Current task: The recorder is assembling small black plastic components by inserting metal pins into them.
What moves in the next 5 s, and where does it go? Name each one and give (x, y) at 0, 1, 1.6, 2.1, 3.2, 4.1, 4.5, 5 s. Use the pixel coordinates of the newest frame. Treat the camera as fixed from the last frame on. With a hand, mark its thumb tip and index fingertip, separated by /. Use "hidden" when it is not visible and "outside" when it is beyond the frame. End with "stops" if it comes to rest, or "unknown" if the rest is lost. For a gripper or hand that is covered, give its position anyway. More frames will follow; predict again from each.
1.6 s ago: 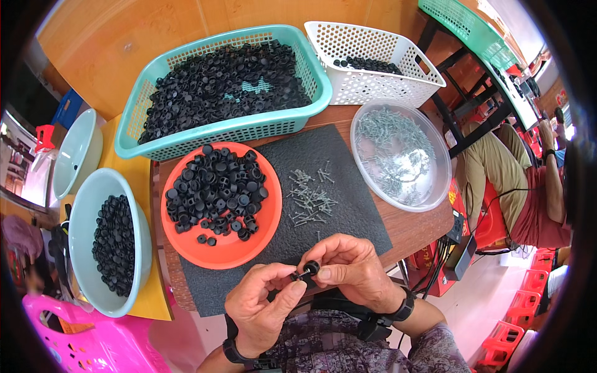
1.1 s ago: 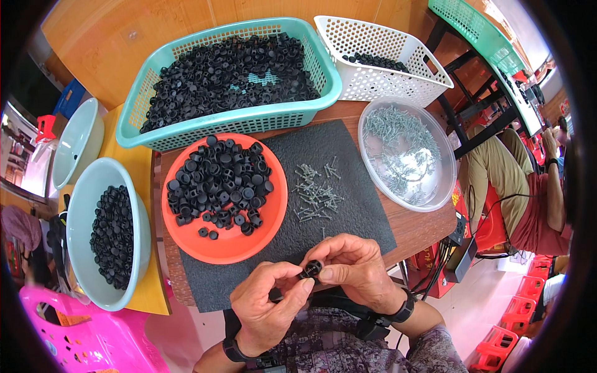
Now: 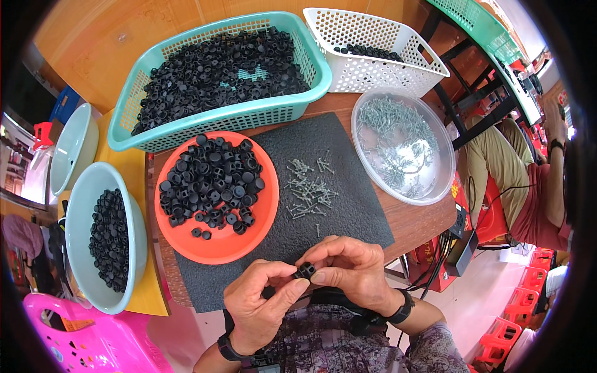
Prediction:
black plastic housing: (306, 270) (308, 269) (305, 274) (303, 274) (308, 274) (306, 277) (304, 278) (302, 284)
right hand: (313, 274)/(307, 255) (314, 273)/(309, 255) (313, 279)/(309, 264) (313, 278)/(308, 264) (315, 279)/(313, 266) (313, 279)/(312, 269) (312, 281)/(311, 269) (312, 287)/(309, 276)

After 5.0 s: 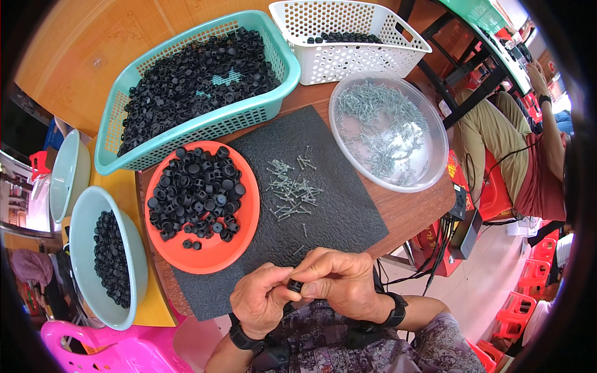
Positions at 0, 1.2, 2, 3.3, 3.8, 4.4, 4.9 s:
black plastic housing: (295, 285) (281, 263) (270, 261) (349, 73) (374, 135) stops
small black plastic cap: (197, 245) (197, 245) (197, 245) (197, 245) (197, 245) (216, 263) (237, 281)
thin metal pin: (298, 251) (298, 251) (298, 251) (298, 251) (300, 253) (297, 254) (274, 276)
left hand: (300, 292)/(286, 266) (268, 261)/(287, 257) (252, 257)/(282, 267) (193, 277)/(188, 270) (186, 251)/(180, 243) (203, 249)/(198, 244) (239, 287)/(230, 267)
right hand: (303, 288)/(298, 278) (295, 269)/(292, 247) (302, 265)/(302, 254) (356, 76)/(351, 57) (323, 254)/(311, 248) (311, 255)/(312, 252) (285, 279)/(288, 272)

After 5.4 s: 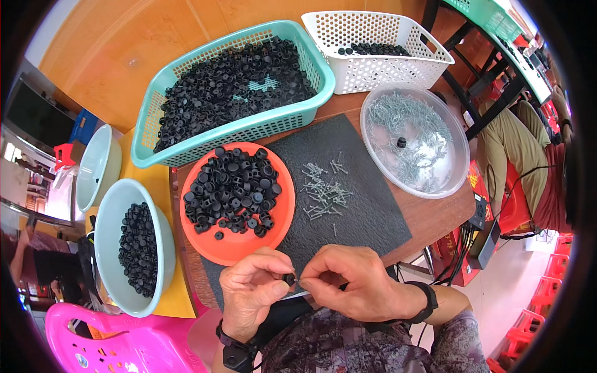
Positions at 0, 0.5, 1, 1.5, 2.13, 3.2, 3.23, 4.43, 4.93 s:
small black plastic cap: (289, 279) (297, 279) (295, 274) (302, 282) (308, 281) (291, 274) (291, 274) (294, 273) (287, 271)
thin metal pin: (298, 281) (300, 278) (303, 276) (311, 282) (313, 282) (297, 276) (297, 275) (301, 274) (294, 272)
left hand: (286, 287)/(283, 267) (298, 286)/(296, 268) (298, 286)/(281, 257) (299, 290)/(293, 256) (301, 281)/(312, 270) (280, 276)/(298, 273) (280, 276)/(298, 273) (287, 278)/(298, 268) (280, 274)/(290, 266)
right hand: (308, 286)/(313, 279) (311, 280)/(314, 274) (308, 282)/(306, 262) (312, 287)/(305, 271) (313, 290)/(303, 271) (275, 196)/(266, 188) (275, 196)/(266, 188) (339, 267)/(334, 251) (330, 269)/(324, 249)

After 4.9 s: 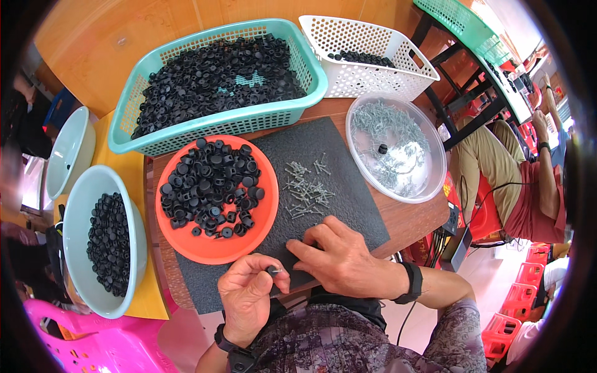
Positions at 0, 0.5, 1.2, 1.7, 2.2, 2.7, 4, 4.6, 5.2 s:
small black plastic cap: (271, 270) (284, 269) (288, 269) (300, 268) (305, 268) (305, 268) (300, 274) hidden hidden
black plastic housing: hidden (303, 256) (311, 266) (320, 261) (318, 262) (315, 263) (308, 270) stops
thin metal pin: (279, 271) (290, 270) (295, 270) (308, 268) (311, 267) hidden hidden hidden hidden
left hand: (265, 273)/(273, 266) (278, 274)/(287, 261) (280, 274)/(288, 263) (302, 273)/(294, 262) (309, 278)/(298, 261) (309, 276)/(298, 262) (306, 278)/(293, 269) (310, 285)/(293, 275) (313, 283)/(295, 273)
right hand: (312, 269)/(307, 249) (304, 263)/(304, 251) (314, 275)/(310, 257) (329, 265)/(318, 250) (328, 265)/(315, 249) (324, 263)/(312, 248) (315, 275)/(312, 259) (315, 279)/(311, 266) (312, 278)/(310, 267)

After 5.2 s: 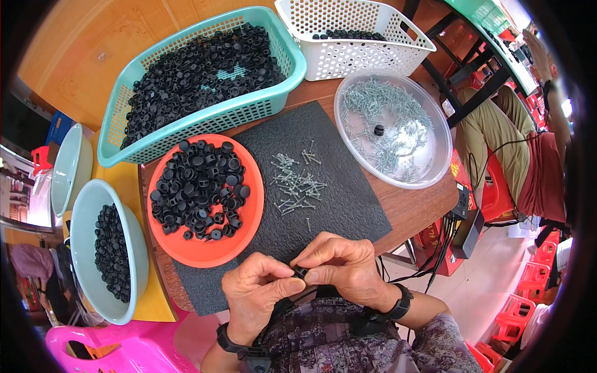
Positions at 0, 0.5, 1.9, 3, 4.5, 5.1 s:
left hand: (306, 283)/(286, 273) (302, 282)/(286, 272) (295, 277)/(281, 273) (300, 283)/(282, 275) (304, 285)/(290, 256) (304, 286)/(287, 261)

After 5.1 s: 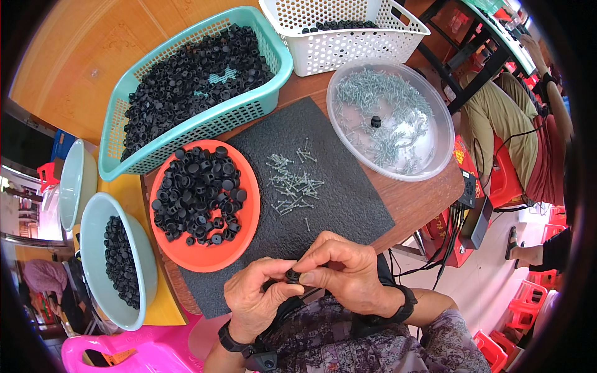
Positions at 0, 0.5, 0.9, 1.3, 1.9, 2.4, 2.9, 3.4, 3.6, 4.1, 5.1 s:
black plastic housing: (293, 275) (295, 281) (295, 279) (294, 280) (299, 271) (308, 259) hidden hidden hidden hidden hidden
thin metal pin: (307, 224) (307, 224) (307, 224) (307, 224) (307, 224) (307, 224) (307, 224) (307, 224) (307, 224) (292, 265) (260, 287)
left hand: (305, 286)/(287, 261) (309, 292)/(287, 274) (311, 287)/(286, 273) (307, 292)/(282, 274) (310, 279)/(294, 257) (318, 272)/(299, 247) (295, 270)/(281, 247) (302, 271)/(288, 251) (306, 272)/(295, 255) (289, 262)/(282, 253) (260, 285)/(267, 280)
right hand: (300, 277)/(298, 268) (303, 277)/(301, 270) (303, 278)/(300, 271) (304, 293)/(297, 272) (305, 273)/(299, 260) (311, 257)/(305, 245) (349, 127)/(345, 119) (342, 150)/(336, 139) (318, 231)/(323, 223) (312, 260)/(316, 260) (232, 217)/(230, 214)

